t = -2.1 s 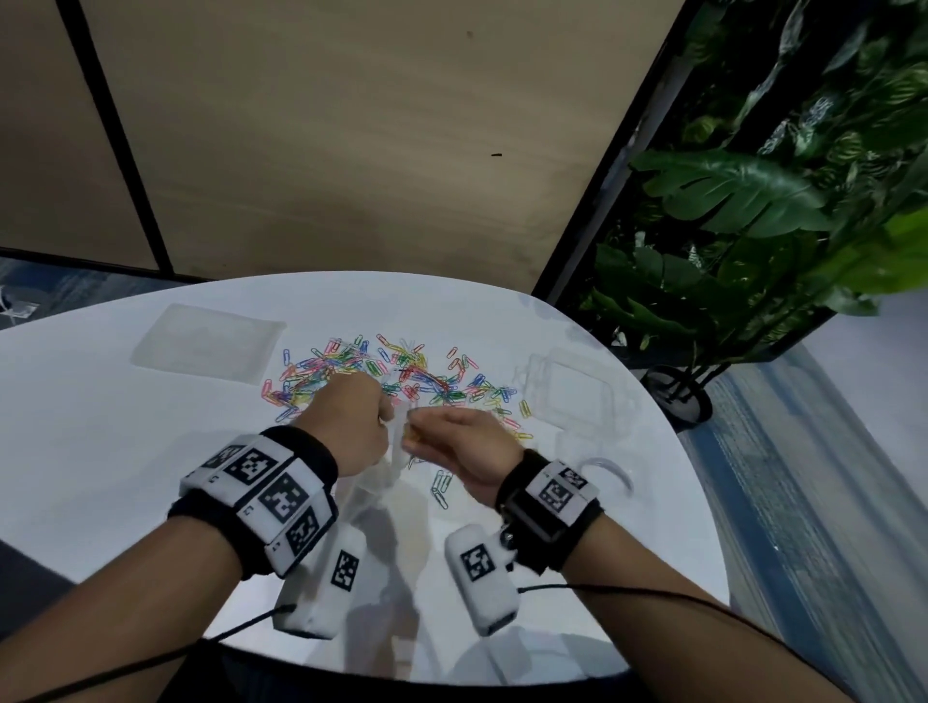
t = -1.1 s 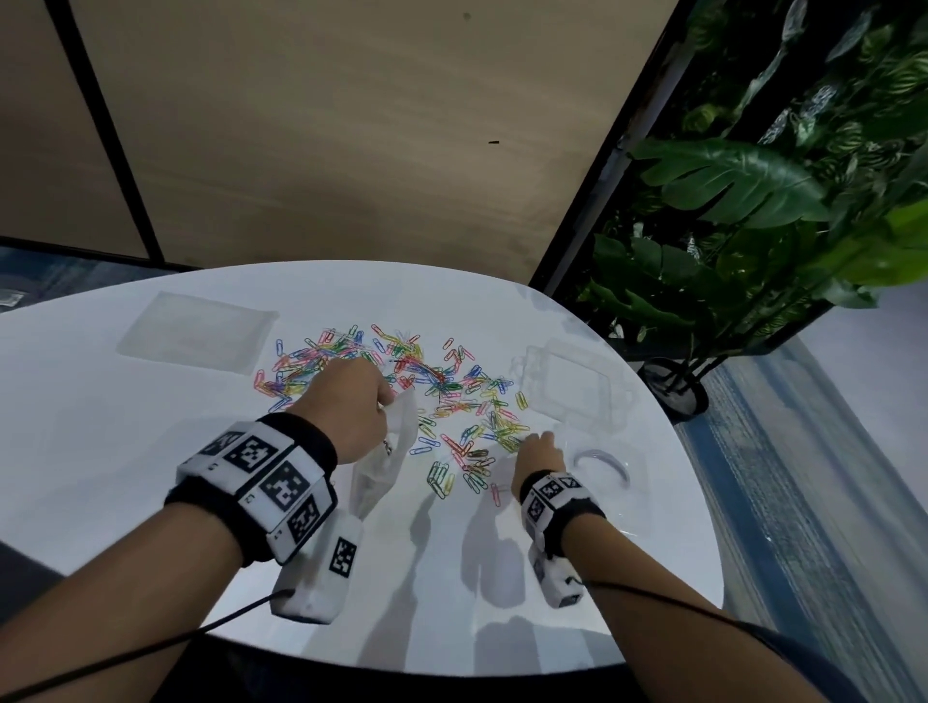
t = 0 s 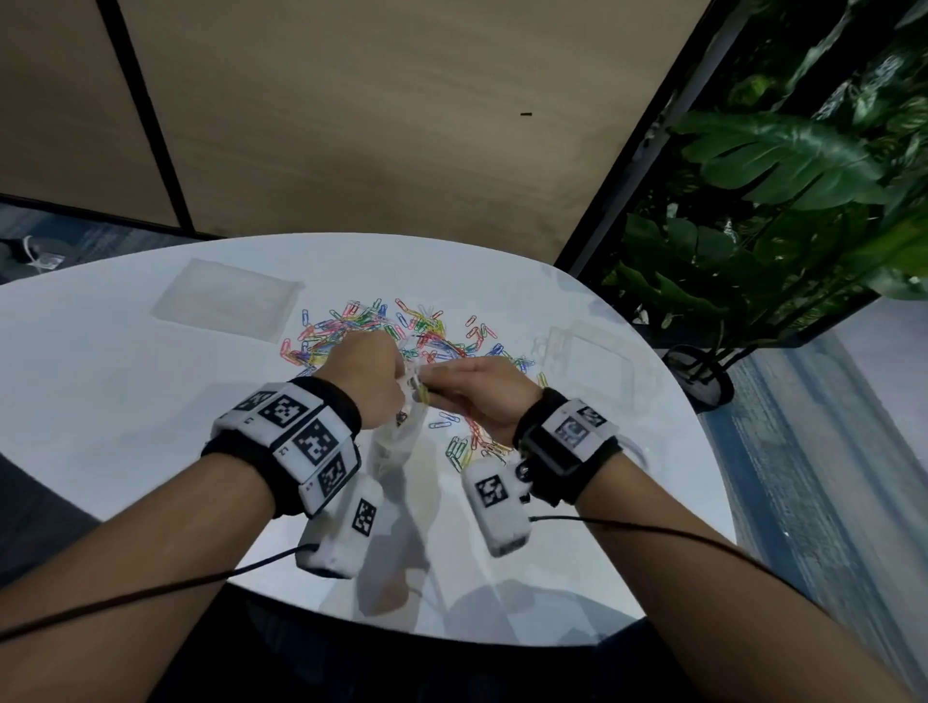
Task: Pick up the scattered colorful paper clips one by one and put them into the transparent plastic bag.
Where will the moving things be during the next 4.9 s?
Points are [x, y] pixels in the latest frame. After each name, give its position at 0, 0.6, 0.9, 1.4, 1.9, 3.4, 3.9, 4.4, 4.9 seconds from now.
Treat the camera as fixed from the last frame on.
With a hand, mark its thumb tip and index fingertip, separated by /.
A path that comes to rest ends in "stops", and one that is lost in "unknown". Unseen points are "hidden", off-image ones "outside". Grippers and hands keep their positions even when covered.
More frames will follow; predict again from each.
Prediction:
transparent plastic bag: [399, 431] [394, 446] [394, 426] [382, 421] [388, 424] [391, 419] [397, 420] [402, 437] [391, 418]
bunch of colorful paper clips: hidden hidden hidden hidden hidden [459, 410] [461, 374] [419, 388] hidden
left hand: [389, 385]/[402, 384] [399, 382]/[414, 393] [375, 380]/[390, 389] [363, 373]/[381, 380] [369, 376]/[387, 384] [372, 373]/[392, 378] [383, 374]/[401, 378] [400, 375]/[417, 374] [369, 373]/[391, 391]
right hand: [426, 375]/[419, 376] [424, 400]/[411, 394] [501, 380]/[517, 350] [486, 380]/[483, 369] [494, 376]/[497, 375] [459, 428]/[464, 403] [463, 376]/[463, 375] [412, 395]/[407, 391] [463, 354]/[450, 346]

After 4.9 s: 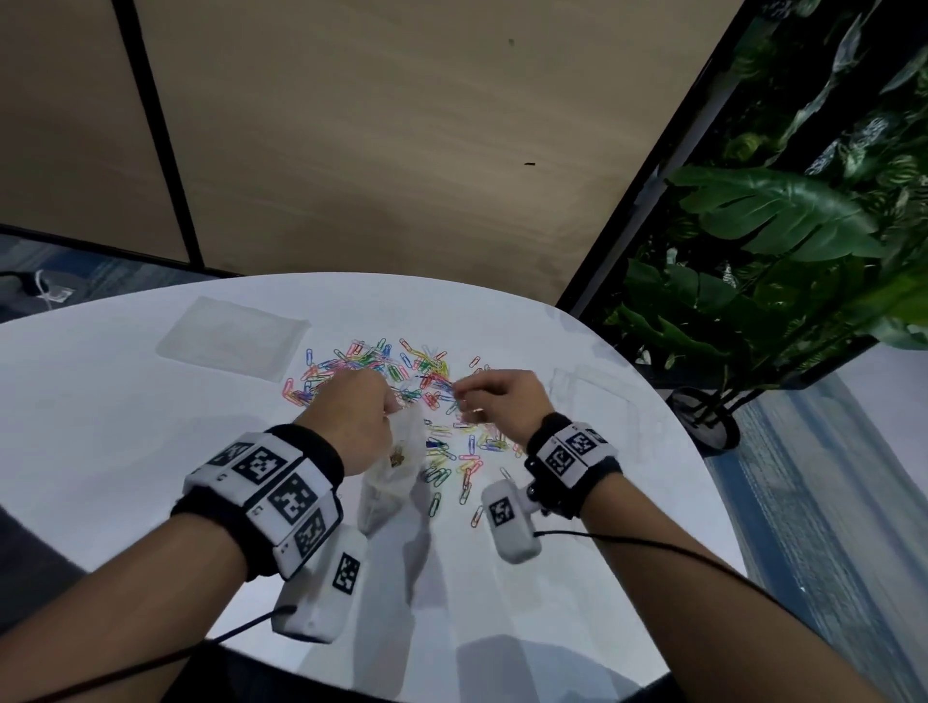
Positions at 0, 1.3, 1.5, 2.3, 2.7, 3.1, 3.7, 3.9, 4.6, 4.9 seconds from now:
transparent plastic bag: [393, 468] [379, 472] [376, 487] [378, 476] [374, 471] [373, 471] [369, 467] [372, 468] [371, 483] [338, 457]
bunch of colorful paper clips: hidden [409, 406] [395, 426] hidden hidden hidden hidden hidden hidden hidden
bunch of colorful paper clips: hidden hidden hidden hidden hidden hidden [462, 427] [430, 399] hidden hidden
left hand: [371, 420]/[394, 439] [364, 424]/[374, 445] [373, 426]/[384, 448] [357, 418]/[366, 447] [351, 421]/[356, 439] [352, 421]/[356, 438] [337, 422]/[349, 431] [342, 422]/[353, 429] [360, 417]/[380, 422] [315, 405]/[342, 401]
right hand: [466, 399]/[454, 391] [415, 413]/[410, 410] [386, 442]/[391, 435] [434, 425]/[406, 423] [464, 532]/[509, 474] [456, 434]/[483, 404] [457, 429]/[460, 433] [438, 401]/[430, 404] [405, 447]/[384, 435] [479, 502]/[509, 458]

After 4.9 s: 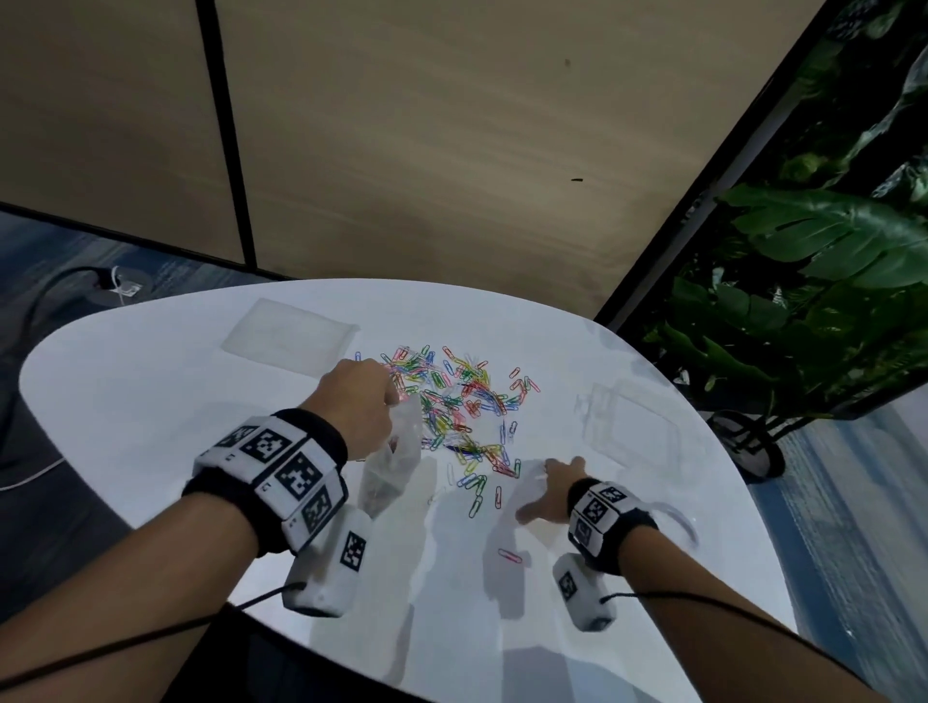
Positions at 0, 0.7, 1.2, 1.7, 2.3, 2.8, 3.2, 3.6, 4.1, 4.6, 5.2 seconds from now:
transparent plastic bag: [392, 458] [368, 458] [384, 482] [385, 479] [366, 465] [356, 461] [362, 462] [363, 470] [354, 460] [309, 468] [309, 457]
bunch of colorful paper clips: hidden [478, 444] [410, 435] hidden hidden hidden hidden hidden hidden hidden hidden
bunch of colorful paper clips: hidden hidden hidden hidden hidden hidden [459, 437] [381, 425] hidden hidden hidden
left hand: [373, 407]/[396, 404] [358, 409]/[376, 396] [392, 416]/[407, 416] [382, 424]/[393, 445] [342, 418]/[360, 422] [331, 414]/[354, 422] [336, 415]/[357, 411] [354, 415]/[370, 415] [339, 409]/[358, 400] [280, 410]/[300, 401] [285, 409]/[311, 400]
right hand: [518, 513]/[548, 471] [482, 446]/[475, 446] [418, 434]/[409, 428] [421, 450]/[395, 448] [480, 528]/[515, 492] [448, 444]/[433, 438] [467, 435]/[465, 432] [388, 413]/[383, 414] [471, 463]/[468, 445] [424, 486]/[439, 464] [434, 429]/[432, 428]

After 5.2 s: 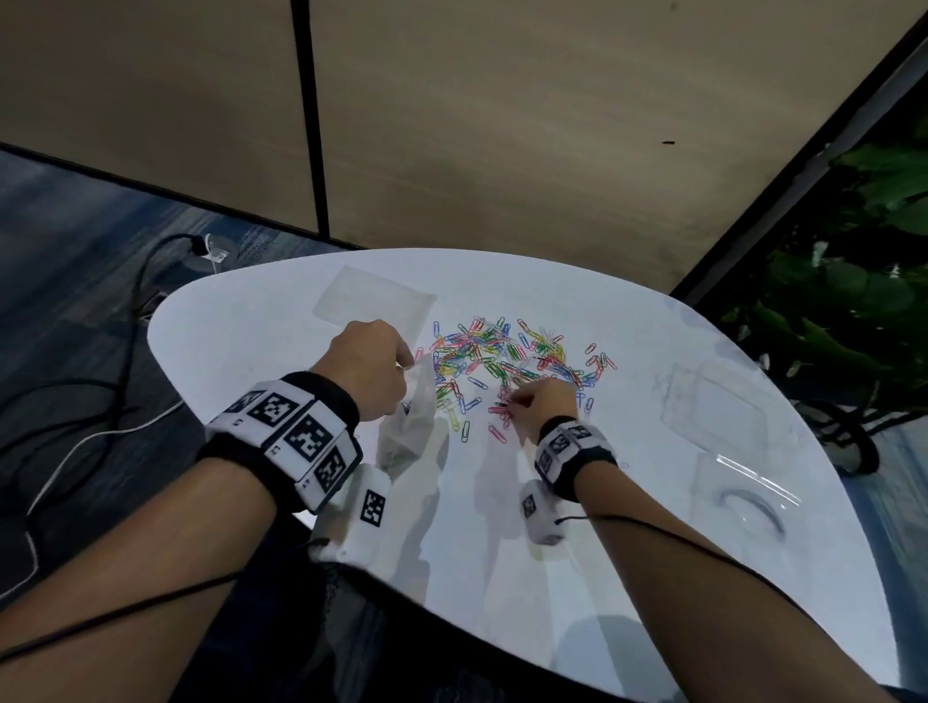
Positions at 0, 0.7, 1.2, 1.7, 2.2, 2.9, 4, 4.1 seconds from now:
transparent plastic bag: [407, 419] [431, 441] [443, 421] [441, 418] [440, 422] [441, 441] [436, 422] [436, 422]
left hand: [387, 372]/[409, 365] [436, 383]/[458, 390] [431, 375]/[448, 365] [419, 379]/[443, 382] [418, 378]/[443, 382] [446, 383]/[461, 382] [422, 377]/[441, 366] [421, 377]/[440, 366]
right hand: [513, 400]/[510, 399] [452, 404]/[439, 392] [578, 446]/[613, 423] [498, 427]/[498, 394] [523, 403]/[526, 400] [464, 407]/[447, 406] [515, 425]/[496, 397] [519, 431]/[508, 416]

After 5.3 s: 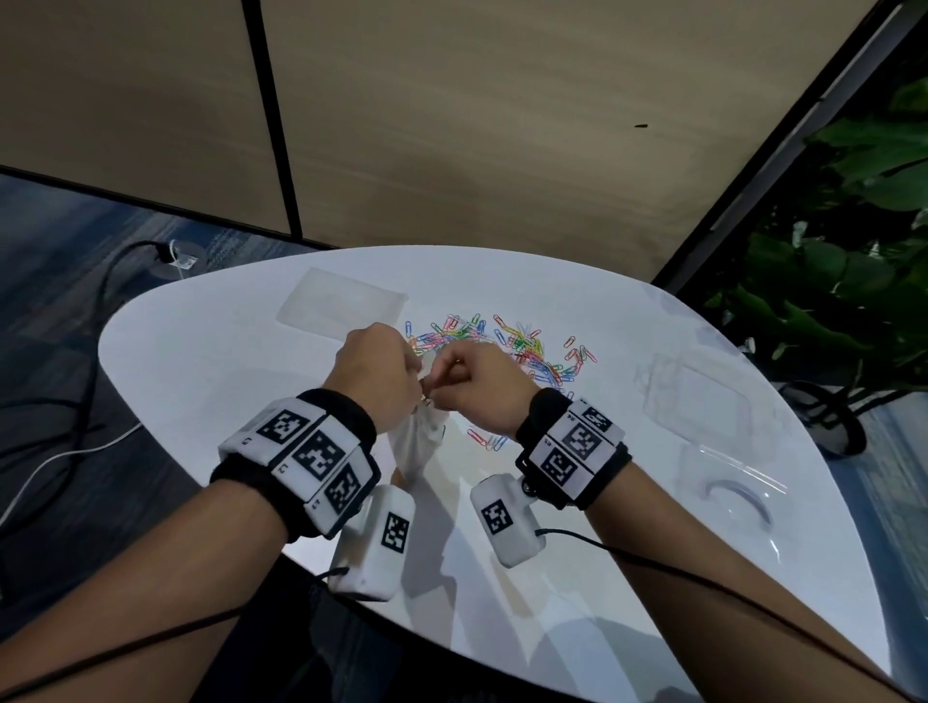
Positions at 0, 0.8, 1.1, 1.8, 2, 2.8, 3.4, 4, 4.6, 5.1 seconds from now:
transparent plastic bag: [418, 436] [416, 421] [414, 424] [405, 443] [401, 446] [413, 422] [414, 422] [411, 437] [339, 403] [313, 403]
bunch of colorful paper clips: hidden hidden [543, 368] [416, 386] hidden hidden hidden hidden hidden hidden
bunch of colorful paper clips: hidden hidden hidden hidden hidden hidden [529, 388] [426, 380] hidden hidden
left hand: [405, 371]/[422, 370] [406, 378]/[422, 376] [398, 374]/[414, 370] [399, 383]/[416, 388] [395, 382]/[417, 387] [393, 379]/[409, 379] [393, 374]/[412, 380] [398, 375]/[415, 389] [301, 348]/[323, 354] [292, 350]/[312, 354]
right hand: [438, 394]/[433, 384] [536, 370]/[522, 342] [546, 364]/[546, 365] [411, 402]/[403, 401] [423, 390]/[411, 406] [550, 370]/[569, 352] [533, 387]/[525, 388] [421, 393]/[422, 377] [523, 400]/[540, 382] [507, 410]/[499, 412]

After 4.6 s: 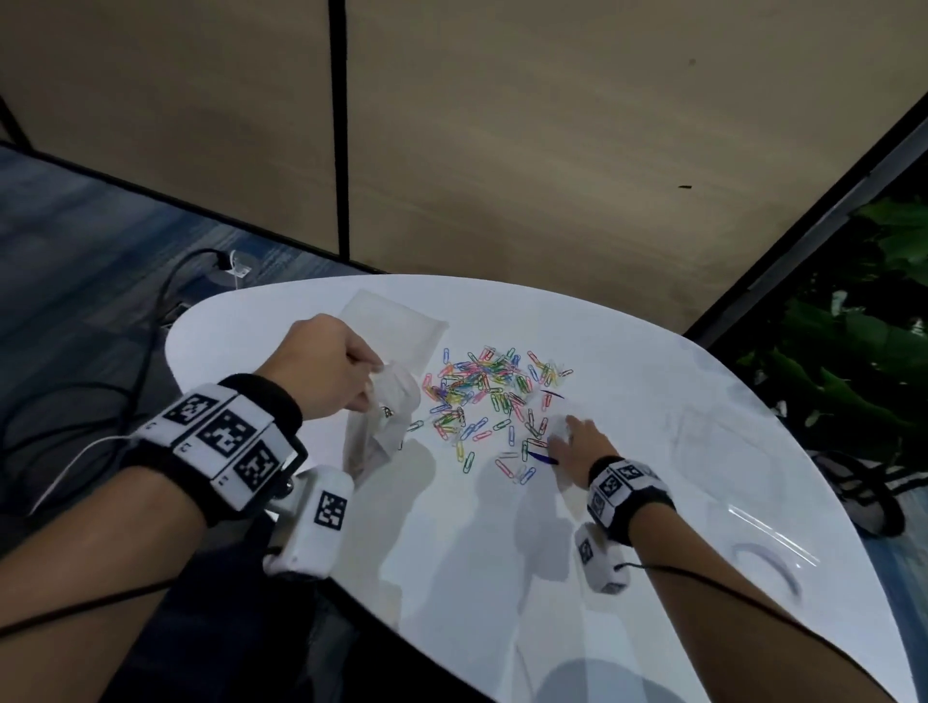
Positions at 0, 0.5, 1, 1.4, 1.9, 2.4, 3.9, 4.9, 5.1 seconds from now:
transparent plastic bag: [384, 419] [359, 416] [367, 419] [345, 439] [357, 406] [363, 407] [373, 407] [396, 416] [394, 431]
bunch of colorful paper clips: hidden hidden [421, 382] [378, 395] hidden hidden hidden hidden hidden
bunch of colorful paper clips: hidden hidden hidden hidden hidden hidden hidden [486, 385] [434, 394]
left hand: [357, 364]/[375, 371] [347, 365]/[363, 370] [368, 371]/[375, 377] [361, 374]/[373, 378] [334, 366]/[353, 362] [339, 368]/[359, 365] [347, 367]/[370, 371] [378, 377]/[398, 379] [390, 382]/[409, 391]
right hand: [551, 437]/[568, 422] [534, 445]/[526, 446] [427, 376]/[425, 373] [398, 400]/[370, 395] [412, 472]/[389, 436] [444, 426]/[425, 388] [444, 367]/[413, 364] [487, 396]/[489, 382] [438, 385]/[438, 376]

